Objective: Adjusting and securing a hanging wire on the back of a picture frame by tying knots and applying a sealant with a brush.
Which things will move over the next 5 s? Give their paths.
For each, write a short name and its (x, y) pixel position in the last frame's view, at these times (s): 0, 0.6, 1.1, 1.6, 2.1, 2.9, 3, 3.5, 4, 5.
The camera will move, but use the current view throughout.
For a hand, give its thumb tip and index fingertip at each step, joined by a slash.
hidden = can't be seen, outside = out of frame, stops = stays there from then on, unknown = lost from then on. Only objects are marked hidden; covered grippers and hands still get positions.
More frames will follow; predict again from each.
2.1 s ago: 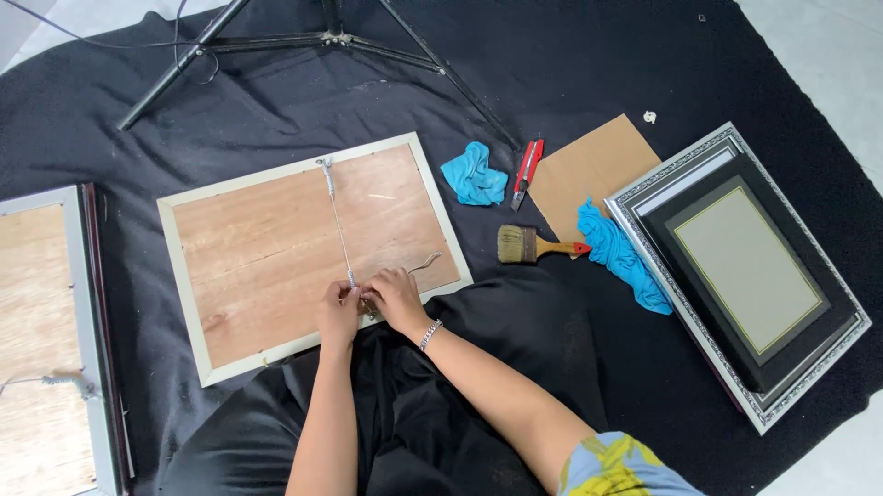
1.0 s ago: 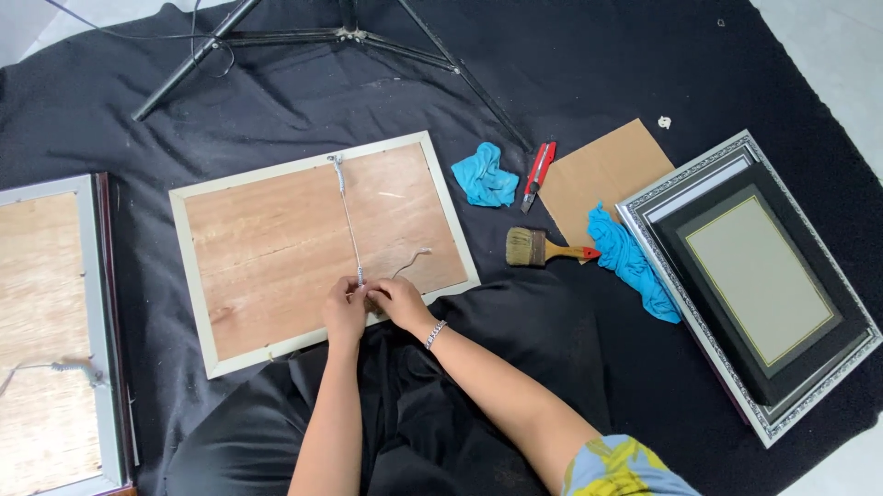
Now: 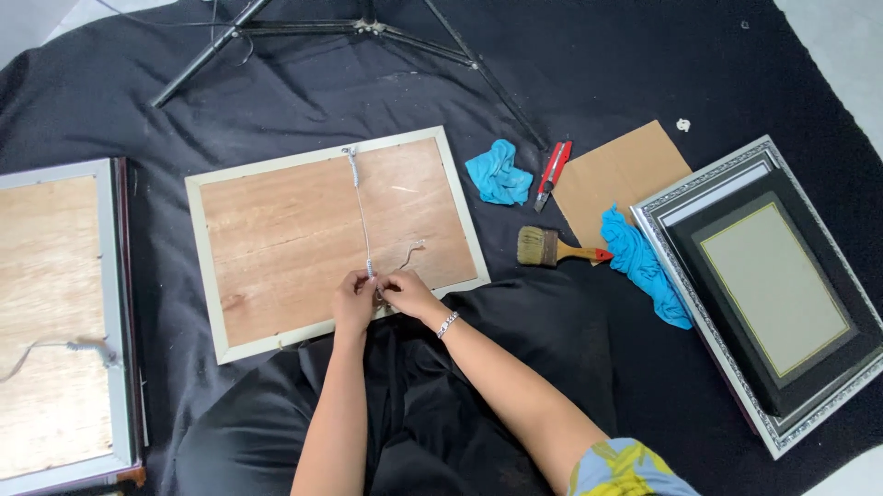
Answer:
right hand: (383, 292)/(378, 297) (376, 297)/(380, 294) (388, 281)/(387, 282) (383, 284)/(381, 281) (377, 287)/(382, 284) (370, 309)/(385, 295) (374, 304)/(387, 293) (379, 294)/(382, 287) (377, 282)/(388, 293) (377, 280)/(381, 280)

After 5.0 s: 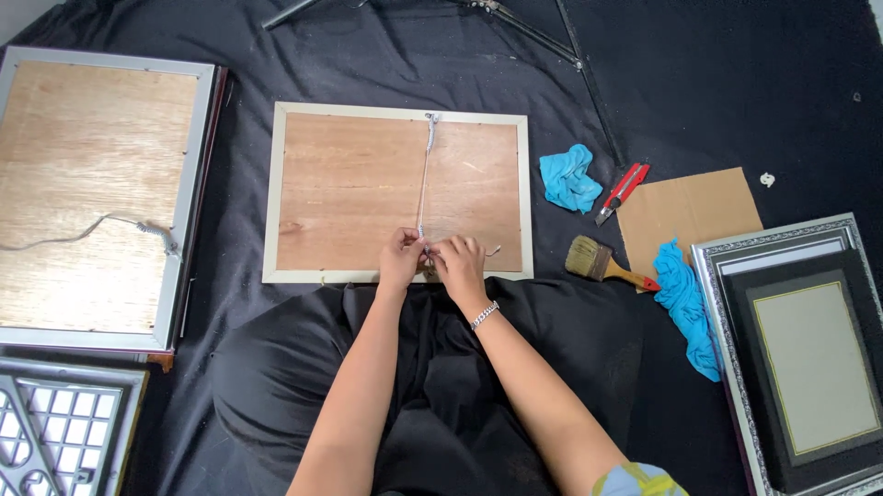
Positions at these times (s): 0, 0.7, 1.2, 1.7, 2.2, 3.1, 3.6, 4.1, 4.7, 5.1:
right hand: (435, 248)/(438, 249) (434, 261)/(429, 257) (424, 263)/(434, 260) (431, 259)/(437, 264) (452, 247)/(461, 244) (433, 256)/(432, 251) (433, 256)/(432, 253) (436, 247)/(442, 248) (436, 260)/(437, 266) (420, 275)/(435, 264)

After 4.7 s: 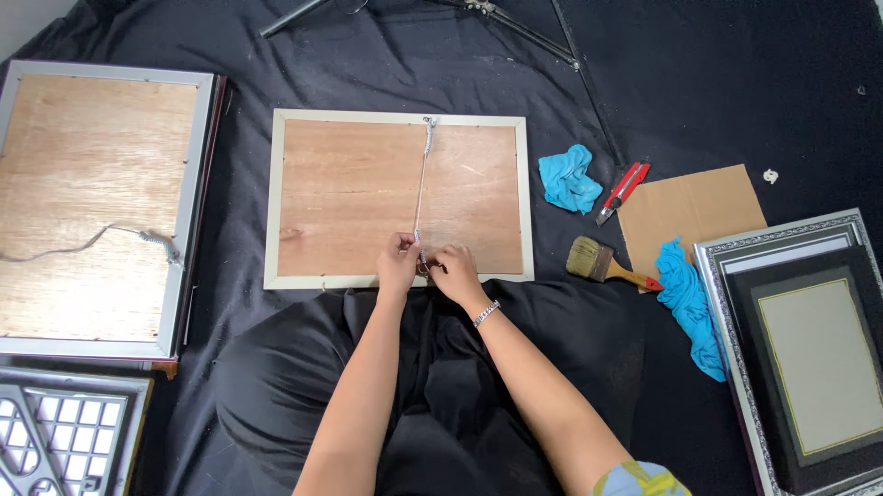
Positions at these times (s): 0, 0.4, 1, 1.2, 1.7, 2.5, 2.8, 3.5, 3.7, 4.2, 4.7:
right hand: (432, 263)/(433, 269) (418, 278)/(432, 266) (426, 264)/(431, 263) (430, 259)/(434, 267) (428, 261)/(432, 261) (428, 255)/(434, 256) (427, 257)/(426, 256) (416, 275)/(429, 263) (417, 269)/(430, 266) (425, 267)/(434, 265) (432, 257)/(436, 269)

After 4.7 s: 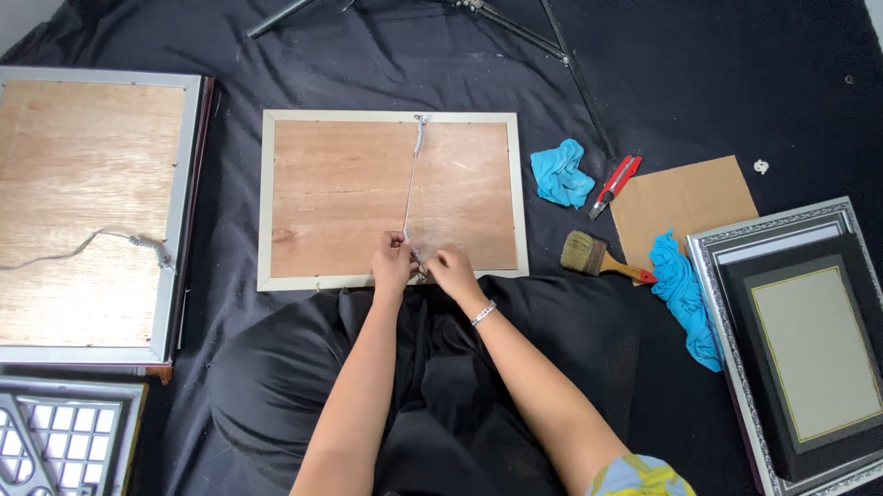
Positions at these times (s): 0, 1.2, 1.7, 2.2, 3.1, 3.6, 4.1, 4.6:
left hand: (407, 242)/(406, 242) (413, 241)/(411, 240) (417, 252)/(414, 250) (420, 251)/(415, 251) (423, 250)/(418, 250) (415, 247)/(412, 248) stops
right hand: (429, 257)/(433, 269) (426, 263)/(427, 260) (428, 260)/(427, 257) (427, 256)/(431, 256) (417, 270)/(427, 263) (427, 259)/(434, 269) (429, 259)/(433, 250) (423, 263)/(426, 260)

